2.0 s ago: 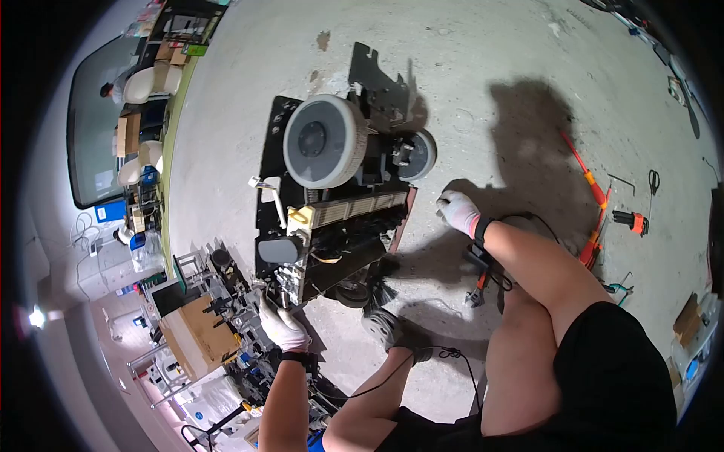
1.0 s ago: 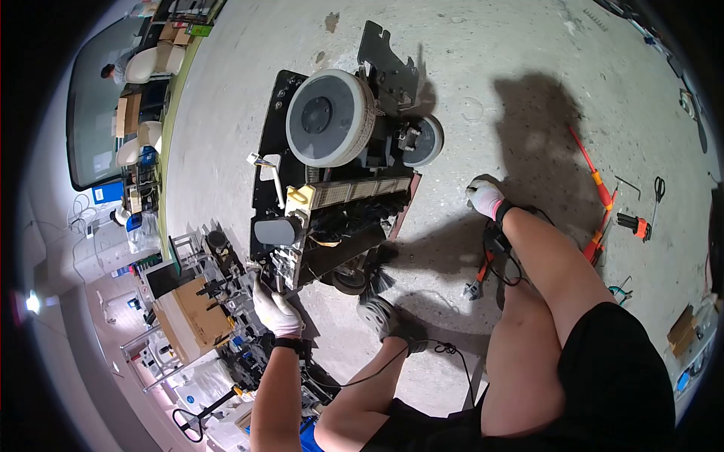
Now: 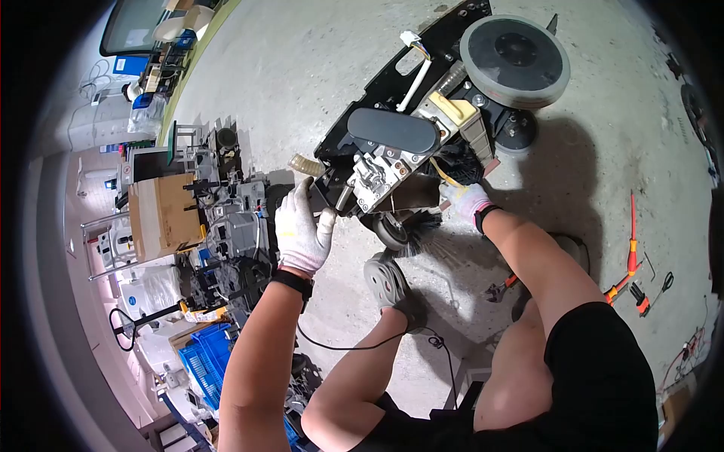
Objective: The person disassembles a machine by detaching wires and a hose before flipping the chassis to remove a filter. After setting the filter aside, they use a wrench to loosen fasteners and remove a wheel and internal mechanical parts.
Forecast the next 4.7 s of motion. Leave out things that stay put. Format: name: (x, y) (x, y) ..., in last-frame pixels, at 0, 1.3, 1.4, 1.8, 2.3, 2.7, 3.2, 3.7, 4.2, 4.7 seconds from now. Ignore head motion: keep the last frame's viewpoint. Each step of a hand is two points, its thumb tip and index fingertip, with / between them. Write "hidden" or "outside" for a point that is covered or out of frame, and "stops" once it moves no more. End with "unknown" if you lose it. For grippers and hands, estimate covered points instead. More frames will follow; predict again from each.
long yellow rectangular filter: (468, 127) (468, 127) (468, 127) (468, 127) (468, 127) (455, 109) (414, 78) (315, 44) (137, 300) (366, 392)
left hand: (335, 209)/(306, 178) (335, 211)/(306, 179) (336, 211)/(306, 178) (338, 212)/(308, 177) (339, 212)/(308, 177) (337, 211)/(306, 179) (335, 213)/(299, 182) (319, 233)/(279, 203) (249, 335)/(282, 317) (232, 371)/(232, 367)
right hand: (443, 199)/(445, 192) (445, 197)/(448, 193) (460, 199)/(465, 193) (452, 232)/(455, 207) (483, 170)/(496, 139) (466, 122)/(468, 95) (407, 57)/(432, 53) unknown

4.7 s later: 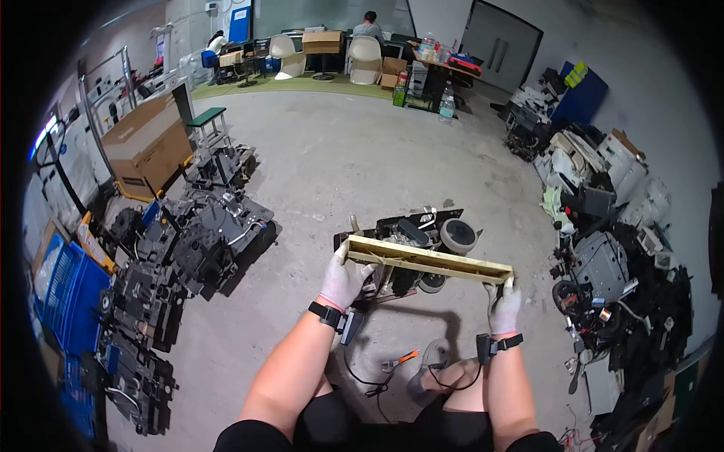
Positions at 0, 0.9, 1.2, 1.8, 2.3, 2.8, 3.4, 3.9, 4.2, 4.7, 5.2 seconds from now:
long yellow rectangular filter: (429, 260) (444, 251) (446, 249) (446, 245) (452, 247) (576, 243) (565, 374) (643, 310) (696, 177) hidden hidden
left hand: (346, 240)/(365, 235) (354, 234)/(374, 227) (354, 230)/(375, 230) (385, 244)/(378, 229) (361, 227)/(380, 229) (351, 231)/(363, 231) (345, 233)/(359, 235) (354, 242)/(373, 248) (353, 231)/(375, 236) (336, 232)/(354, 235) (301, 230)/(310, 232)
right hand: (512, 275)/(506, 267) (516, 271)/(510, 262) (514, 270)/(507, 262) (516, 270)/(509, 261) (511, 274)/(495, 268) (590, 293)/(583, 282) (556, 396)/(548, 388) (628, 334)/(621, 323) (588, 216)/(583, 215) (423, 307)/(426, 304) (422, 310)/(424, 305)

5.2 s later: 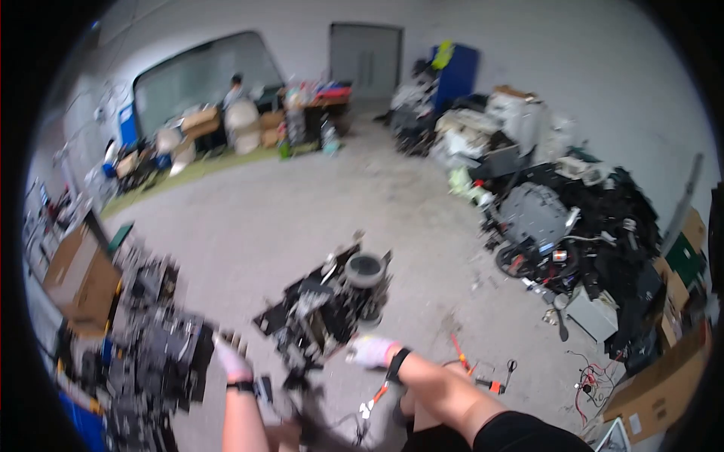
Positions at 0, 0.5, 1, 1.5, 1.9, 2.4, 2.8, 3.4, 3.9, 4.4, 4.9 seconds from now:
left hand: (213, 332)/(225, 329) (221, 327)/(235, 323) (243, 323)/(243, 321) (269, 307)/(258, 301) (270, 300)/(265, 299) (271, 299)/(268, 302) (271, 300)/(268, 301) (271, 299)/(268, 301) (282, 303)/(275, 295) (218, 321)/(225, 315) (197, 384)/(215, 368)
right hand: (347, 360)/(351, 353) (357, 349)/(361, 344) (397, 285)/(397, 289) (363, 328)/(361, 324) (357, 338)/(356, 336) (371, 334)/(373, 330) (355, 339)/(351, 335) (362, 344)/(364, 342) (394, 300)/(393, 297) (382, 293)/(383, 294) (396, 326)/(396, 329)

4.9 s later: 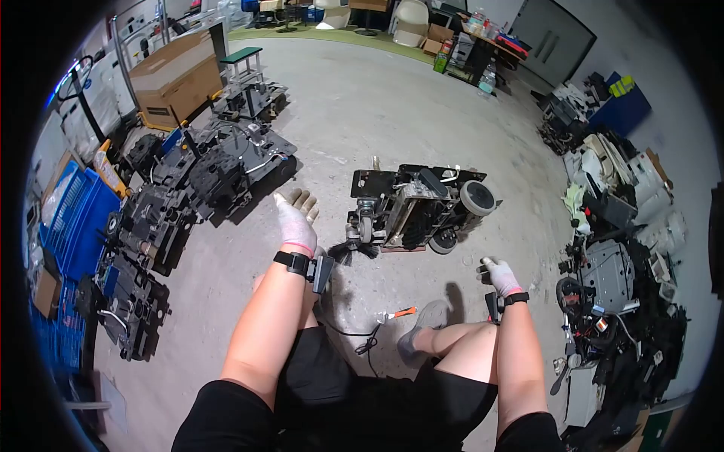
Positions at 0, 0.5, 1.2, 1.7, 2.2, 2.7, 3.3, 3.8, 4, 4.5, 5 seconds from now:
left hand: (274, 191)/(299, 189) (276, 186)/(301, 184) (280, 180)/(306, 179) (284, 179)/(307, 179) (284, 178)/(309, 178) (282, 178)/(307, 177) (289, 177)/(313, 178) (294, 179)/(318, 180) (297, 179)/(322, 180) (303, 177)/(326, 180) (297, 177)/(323, 174)
right hand: (482, 261)/(477, 264) (471, 261)/(467, 266) (470, 262)/(468, 266) (471, 262)/(469, 266) (472, 262)/(470, 268) (471, 262)/(470, 268) (473, 263)/(471, 268) (476, 263)/(474, 270) (478, 265)/(476, 271) (479, 266)/(477, 270) (462, 252)/(462, 259)

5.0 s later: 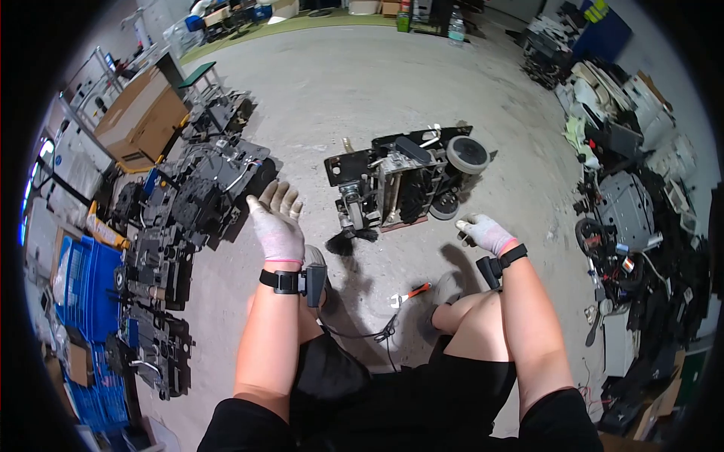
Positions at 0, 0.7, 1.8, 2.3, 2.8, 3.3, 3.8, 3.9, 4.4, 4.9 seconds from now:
red and yellow screwdriver: hidden hidden (489, 327) (489, 327) (489, 327) (489, 327) (489, 327) (489, 327) (491, 319) (497, 305)
black bristle side brush: (350, 237) (350, 237) (350, 237) (350, 237) (357, 238) (342, 243) (383, 277) (384, 278) (387, 274) (394, 275)
left hand: (247, 196)/(276, 182) (247, 164)/(272, 159) (309, 188)/(308, 197) (361, 203)/(361, 199) (345, 237)/(342, 230) (338, 241)/(340, 248) (382, 273)/(372, 274) (383, 275)/(372, 277) (375, 297)/(369, 299) (394, 296)/(384, 292)
right hand: (457, 224)/(460, 230) (397, 223)/(405, 218) (469, 393)/(469, 396) (479, 376)/(480, 373) (484, 378)/(482, 380) (482, 375)/(480, 377) (482, 395)/(478, 398) (484, 388)/(481, 390) (467, 336)/(473, 334) (493, 341)/(498, 345)

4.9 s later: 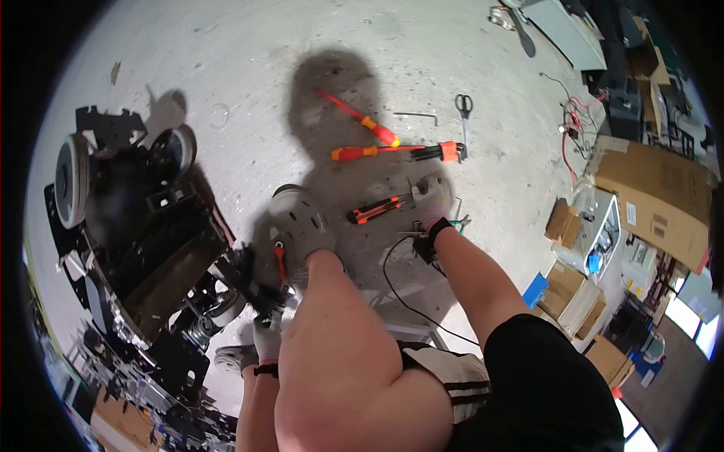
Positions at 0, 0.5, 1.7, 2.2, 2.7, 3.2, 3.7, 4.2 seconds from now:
left hand: (276, 310)/(268, 312) (259, 316)/(263, 318) (253, 300)/(249, 300) (282, 304)/(284, 306) (273, 309)/(281, 307) (272, 315)/(272, 315) (257, 318)/(261, 322) (258, 315)/(258, 321)
right hand: (415, 190)/(427, 184) (439, 152)/(448, 151) (263, 297)/(265, 295) (273, 293)/(271, 293) (261, 299)/(269, 301) (262, 300)/(269, 304) (255, 298)/(260, 305) (255, 293)/(260, 296)

